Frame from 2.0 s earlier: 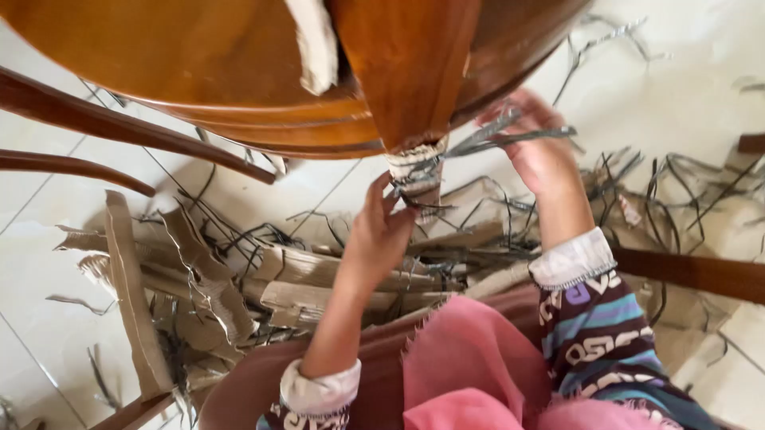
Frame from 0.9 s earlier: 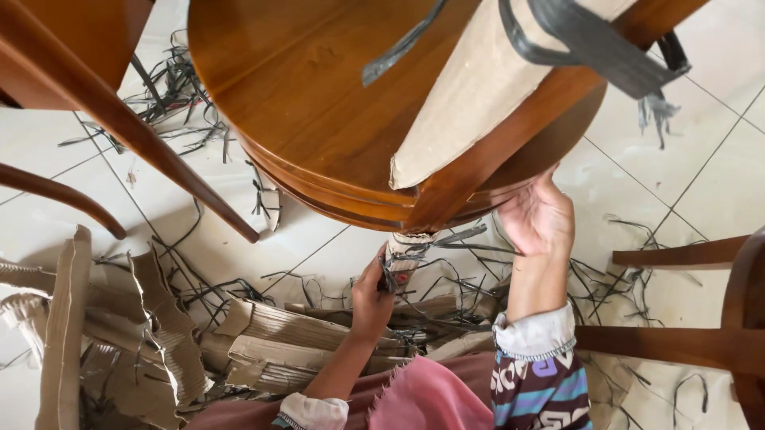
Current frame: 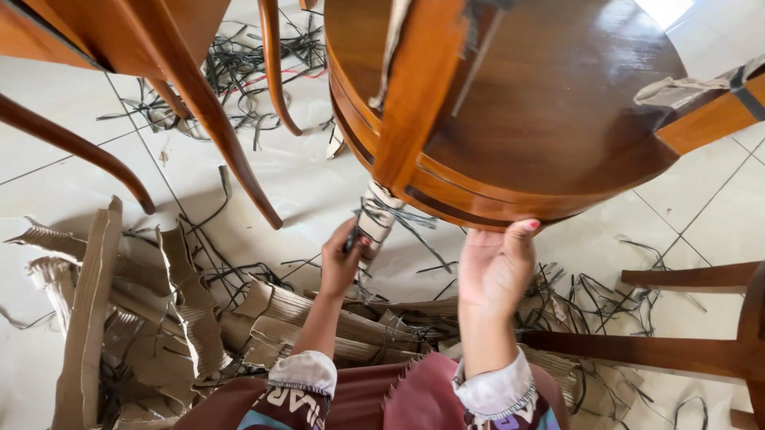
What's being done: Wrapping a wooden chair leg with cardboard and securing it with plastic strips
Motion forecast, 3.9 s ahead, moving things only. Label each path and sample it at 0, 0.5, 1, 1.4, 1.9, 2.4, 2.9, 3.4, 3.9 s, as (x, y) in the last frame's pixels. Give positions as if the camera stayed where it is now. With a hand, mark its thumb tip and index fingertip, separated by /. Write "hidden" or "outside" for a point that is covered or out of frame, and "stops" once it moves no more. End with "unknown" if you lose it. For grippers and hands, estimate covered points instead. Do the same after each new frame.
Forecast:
round-seat wooden chair: (502, 107) (503, 116) (473, 118) (450, 104) (445, 103) (441, 118) (454, 121) (433, 126) (438, 121)
left hand: (372, 239)/(362, 219) (380, 233)/(362, 210) (431, 265)/(452, 223) (385, 239)/(396, 182) (331, 241)/(333, 179) (322, 234)/(328, 173) (335, 236)/(322, 170) (377, 269)/(371, 217) (387, 352)/(397, 343)
right hand: (533, 224)/(531, 200) (518, 248)/(526, 248) (479, 250)/(496, 242) (451, 259)/(468, 255) (417, 275)/(433, 272) (406, 285)/(429, 282) (409, 287)/(429, 272) (409, 284)/(429, 270) (399, 280)/(423, 264)

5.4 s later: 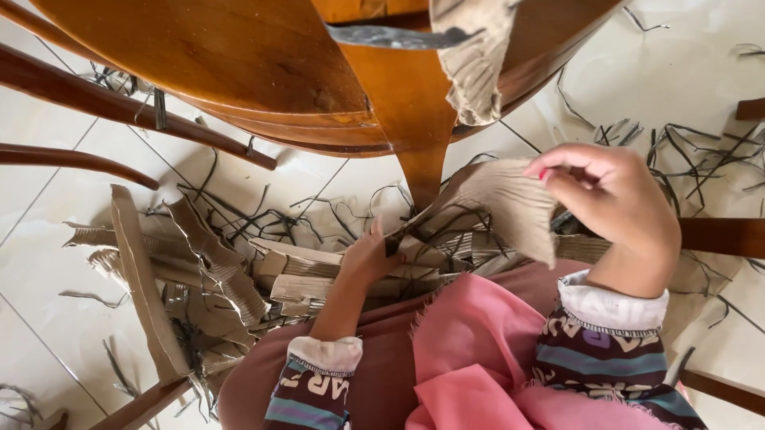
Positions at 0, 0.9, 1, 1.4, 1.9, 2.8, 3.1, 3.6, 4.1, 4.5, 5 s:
wide corrugated cardboard piece: (496, 205) (468, 249) (444, 238) (453, 250) (424, 181) (427, 180) (427, 180) (427, 180) (428, 173) (433, 168) (417, 177)
dark plastic strip: hidden hidden hidden hidden hidden (433, 246) (473, 238) (549, 177) (469, 149) (473, 157) (354, 173)
left hand: (400, 260)/(374, 214) (412, 269)/(398, 219) (415, 279)/(419, 226) (423, 295)/(428, 287) (418, 300)/(426, 274) (401, 296)/(414, 270) (410, 289)/(414, 258) (384, 228)/(393, 213) (409, 173)/(386, 155) (402, 158)/(377, 119) (363, 162)/(372, 150)
right hand: (547, 181)/(528, 176) (521, 216)/(533, 220) (478, 196)/(495, 234) (504, 254)/(541, 273) (455, 171)/(481, 187) (430, 243)/(433, 253) (476, 247)/(470, 256) (562, 189)/(571, 174) (473, 160)/(476, 132) (437, 173)/(457, 148) (405, 150)/(437, 112)

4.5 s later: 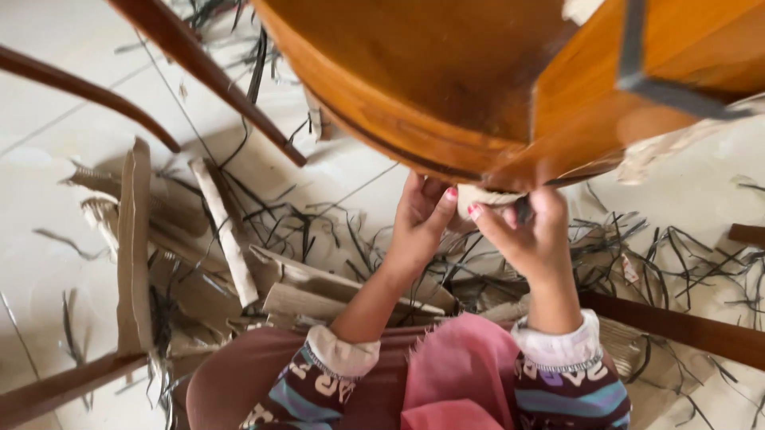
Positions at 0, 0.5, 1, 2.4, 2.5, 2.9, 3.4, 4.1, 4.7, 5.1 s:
dark plastic strip: (516, 205) (412, 190) (442, 218) (498, 235) (499, 235) (506, 226) (501, 219) (516, 221) (463, 214) (471, 195)
left hand: (455, 189)/(439, 148) (428, 183)/(439, 174) (440, 228)/(451, 223) (495, 237)/(508, 221) (494, 234)/(504, 227) (483, 230)/(504, 230) (492, 239)/(506, 253) (501, 250)/(507, 254) (405, 179)/(421, 199) (394, 172)/(411, 186)
right hand: (479, 211)/(502, 194) (464, 182)/(504, 157) (460, 182)/(500, 171) (499, 250)/(497, 253) (495, 255)/(496, 251) (524, 230)/(522, 223) (500, 219)/(491, 212) (543, 208)/(512, 209) (483, 247)/(462, 265) (521, 203)/(503, 224)

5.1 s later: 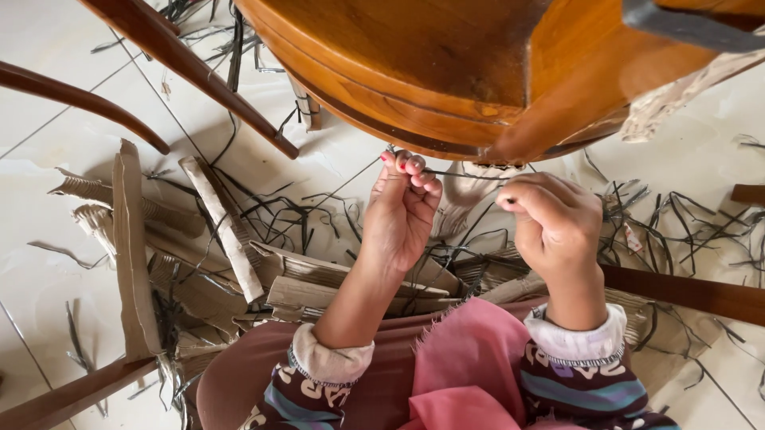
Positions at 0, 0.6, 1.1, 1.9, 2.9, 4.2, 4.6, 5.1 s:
dark plastic strip: (464, 176) (455, 180) (455, 178) (465, 203) (469, 178) (478, 189) (495, 185) (495, 185)
left hand: (385, 157)/(403, 170) (459, 182)/(455, 172) (447, 170)/(452, 173) (460, 187)/(464, 187) (455, 196)/(450, 169) (445, 185)/(409, 176) (356, 234)/(385, 253) (376, 258)/(398, 274)
right hand: (515, 179)/(498, 202) (510, 183)/(504, 208) (458, 224)/(440, 247) (440, 235)/(436, 254) (482, 184)/(472, 193) (510, 186)/(503, 192) (548, 227)/(557, 203) (442, 252)/(434, 247)

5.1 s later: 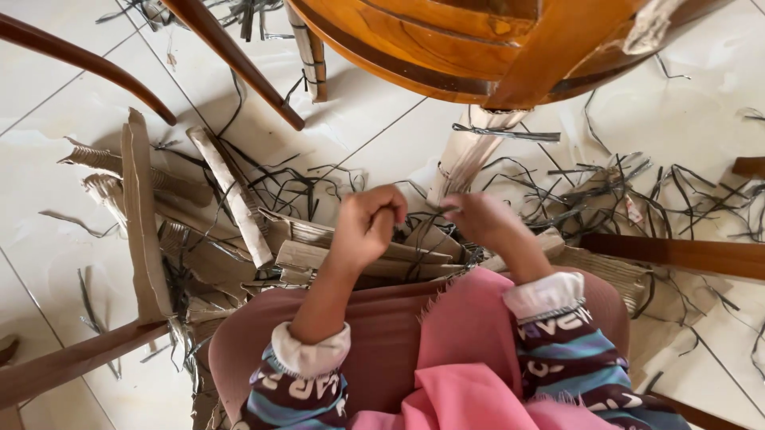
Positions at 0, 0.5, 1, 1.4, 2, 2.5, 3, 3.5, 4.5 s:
dark plastic strip: (436, 215) (431, 213) (471, 216) (568, 148) (513, 135) (434, 123) (470, 177) (485, 170) (461, 163)
left hand: (385, 211)/(406, 225) (417, 214)/(427, 208) (408, 210)/(411, 223) (423, 188)/(430, 180) (438, 135)/(443, 110) (435, 127)/(453, 118) (457, 164)/(465, 158) (477, 168)/(488, 157) (447, 152)/(445, 111)
right hand: (447, 214)/(439, 211) (442, 215)/(438, 217) (535, 224)/(519, 229) (591, 164)/(588, 161) (520, 131)/(514, 131) (513, 137)/(508, 142) (512, 148)/(511, 156) (482, 187)/(473, 194) (472, 168)/(469, 172)

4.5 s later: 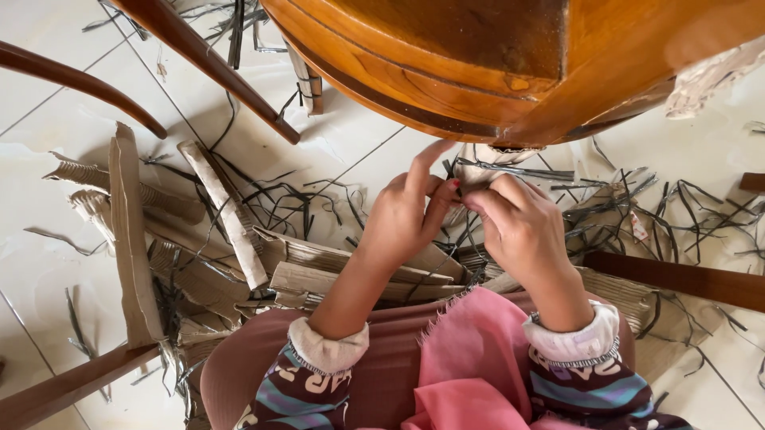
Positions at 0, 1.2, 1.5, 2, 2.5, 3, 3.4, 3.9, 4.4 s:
dark plastic strip: (464, 195) (449, 183) (454, 181) (446, 178) (447, 179) (460, 195) (450, 197) (461, 189) (450, 172)
left hand: (449, 185)/(447, 143) (414, 154)/(425, 164) (409, 149)/(420, 161) (451, 183)/(452, 178) (450, 171)/(455, 165) (459, 186)/(466, 181) (460, 193)/(460, 187) (461, 187)/(459, 181) (450, 192)/(447, 169)
right hand: (475, 198)/(472, 203) (443, 213)/(447, 220) (484, 203)/(486, 217) (472, 211)/(472, 222) (468, 216)/(465, 221) (462, 216)/(465, 225) (446, 208)/(453, 210) (461, 185)/(459, 192) (462, 178)/(455, 184)

